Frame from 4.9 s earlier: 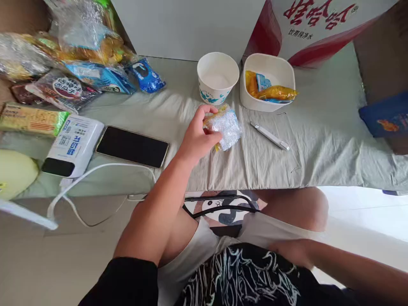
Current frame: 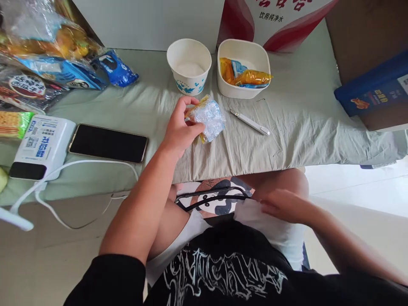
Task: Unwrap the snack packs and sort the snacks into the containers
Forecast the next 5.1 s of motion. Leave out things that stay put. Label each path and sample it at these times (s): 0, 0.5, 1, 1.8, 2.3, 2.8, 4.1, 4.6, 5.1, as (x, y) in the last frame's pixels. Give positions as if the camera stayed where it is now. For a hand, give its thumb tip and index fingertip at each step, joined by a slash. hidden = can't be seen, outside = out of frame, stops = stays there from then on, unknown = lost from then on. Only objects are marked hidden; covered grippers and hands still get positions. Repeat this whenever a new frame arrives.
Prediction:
yellow and light-blue snack packet: (205, 119) (203, 115) (218, 113) (213, 109) (188, 98) (223, 123) (226, 125) (221, 130) (225, 133)
clear plastic wrap: (209, 119) (207, 117) (222, 116) (215, 112) (191, 99) (222, 123) (218, 128) (215, 144) (208, 142)
white utility knife: (250, 122) (246, 119) (271, 109) (231, 116) (251, 119) (272, 119) stops
left hand: (203, 126)/(198, 105) (202, 121)/(192, 101) (220, 126)/(214, 106) (220, 120)/(204, 98) (188, 99)/(169, 88) (219, 132)/(213, 112) (209, 143)/(209, 147) (211, 142)/(210, 126) (190, 108)/(192, 115)

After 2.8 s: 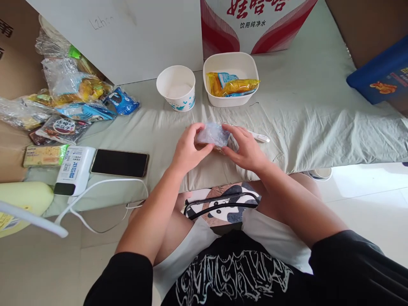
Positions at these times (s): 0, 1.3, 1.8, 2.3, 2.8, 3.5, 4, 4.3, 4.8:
yellow and light-blue snack packet: (213, 135) (214, 139) (212, 143) (218, 144) (227, 117) (238, 80) stops
clear plastic wrap: (213, 135) (206, 142) (209, 156) (202, 155) (211, 153) (199, 151) (204, 170) (208, 159) (211, 151)
left hand: (211, 144)/(203, 126) (199, 158)/(199, 161) (204, 154)/(203, 139) (181, 126)/(184, 132) (188, 130)/(191, 138) (198, 139)/(199, 148) (177, 118)/(186, 130) (175, 114)/(178, 127) (179, 127)/(176, 122)
right hand: (225, 146)/(220, 126) (241, 153)/(232, 154) (221, 154)/(214, 137) (224, 150)/(213, 135) unknown

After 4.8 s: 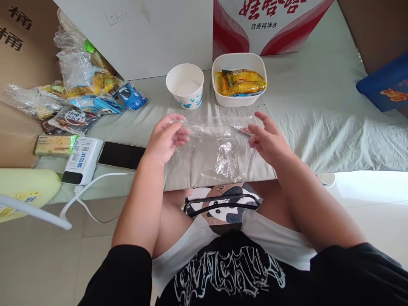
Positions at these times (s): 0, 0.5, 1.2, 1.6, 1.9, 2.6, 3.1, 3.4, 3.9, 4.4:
clear plastic wrap: (215, 149) (213, 144) (223, 154) (225, 185) (211, 133) (219, 149) (217, 134) (215, 135) (214, 141) (222, 130)
left hand: (186, 123)/(182, 118) (178, 123)/(166, 112) (182, 118)/(174, 127) (209, 138)/(199, 141) (169, 112)/(191, 116) (202, 134)/(203, 135) (209, 134)/(206, 128) (209, 140)/(208, 133) (201, 132)/(201, 134) (227, 143)/(223, 127)
right hand: (246, 124)/(251, 114) (253, 126)/(253, 112) (291, 99)/(275, 117) (217, 170)/(215, 160) (219, 139)/(227, 140) (236, 126)/(235, 125) (227, 132)/(233, 114) (223, 139)/(228, 137) (228, 133)/(235, 135) (221, 140)/(226, 141)

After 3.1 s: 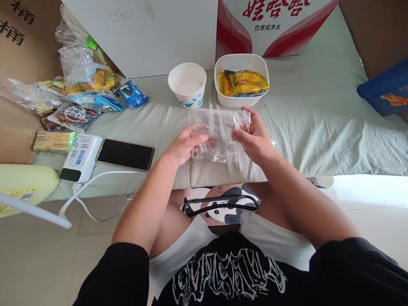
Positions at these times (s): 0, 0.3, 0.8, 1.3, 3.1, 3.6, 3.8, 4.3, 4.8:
dark blue snack packet: (133, 94) (133, 94) (133, 94) (133, 94) (147, 123) (233, 124) (245, 116) (235, 128) (220, 135)
clear plastic wrap: (130, 92) (130, 92) (130, 92) (130, 92) (134, 125) (227, 125) (241, 116) (233, 115) (217, 134)
left hand: (210, 134)/(207, 127) (210, 140)/(209, 133) (202, 132)/(202, 133) (228, 143)/(225, 127) (207, 185)/(198, 189) unknown
right hand: (228, 133)/(235, 114) (224, 139)/(229, 137) (229, 133)/(236, 136) (223, 140)/(227, 142) (172, 143)/(164, 137) (230, 153)/(228, 146) (238, 148)/(236, 141) (237, 138)/(240, 129) (223, 135)/(228, 126)

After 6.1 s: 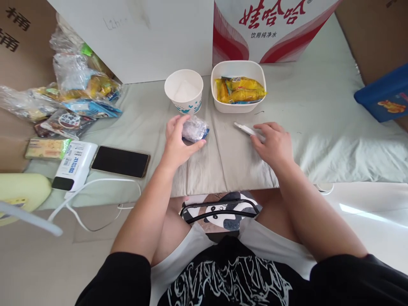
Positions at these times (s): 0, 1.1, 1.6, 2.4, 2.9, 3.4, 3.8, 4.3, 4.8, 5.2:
dark blue snack packet: (194, 130) (221, 136) (220, 142) (220, 140) (232, 130) (280, 57) (238, 72) stops
clear plastic wrap: (194, 129) (209, 135) (209, 157) (207, 161) (206, 161) (216, 151) (194, 112) (201, 143) (213, 146) (213, 149)
left hand: (201, 141)/(191, 121) (191, 137)/(192, 137) (195, 159)/(193, 164) (192, 131)/(186, 137) (179, 132)/(173, 137) (184, 129)/(186, 135) (185, 133)/(193, 132) (146, 124)/(137, 121) (194, 154)/(197, 160) (195, 172)/(200, 171)
right hand: (252, 136)/(250, 130) (239, 149)/(236, 139) (238, 152)/(235, 155) (223, 150)/(214, 133) (231, 137)/(226, 126) (271, 76)/(268, 52) (234, 89)/(229, 78) (251, 143)/(247, 146) (248, 155)/(245, 154) (247, 157)/(243, 158)

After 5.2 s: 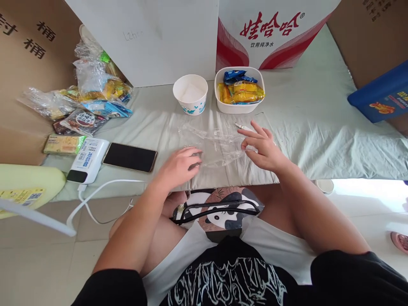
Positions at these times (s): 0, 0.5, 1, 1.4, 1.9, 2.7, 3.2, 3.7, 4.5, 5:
clear plastic wrap: (215, 145) (219, 141) (212, 146) (210, 144) (213, 155) (219, 172) (210, 161) (227, 148) (223, 157) (214, 150)
left hand: (198, 167)/(203, 167) (187, 131)/(182, 132) (183, 130)/(179, 139) (180, 126)/(176, 134) (182, 141)/(173, 151) (197, 155)/(194, 154) (200, 142)/(193, 130) (211, 142)/(218, 144) (204, 146)/(204, 146) (205, 140)/(198, 128)
right hand: (247, 153)/(243, 154) (257, 129)/(250, 133) (249, 132)/(249, 139) (238, 137)/(242, 139) (249, 143)/(249, 148) (240, 174)/(238, 157) (232, 162)/(229, 162) (234, 130)/(239, 135) (244, 137)/(242, 140) (228, 144)/(233, 128)

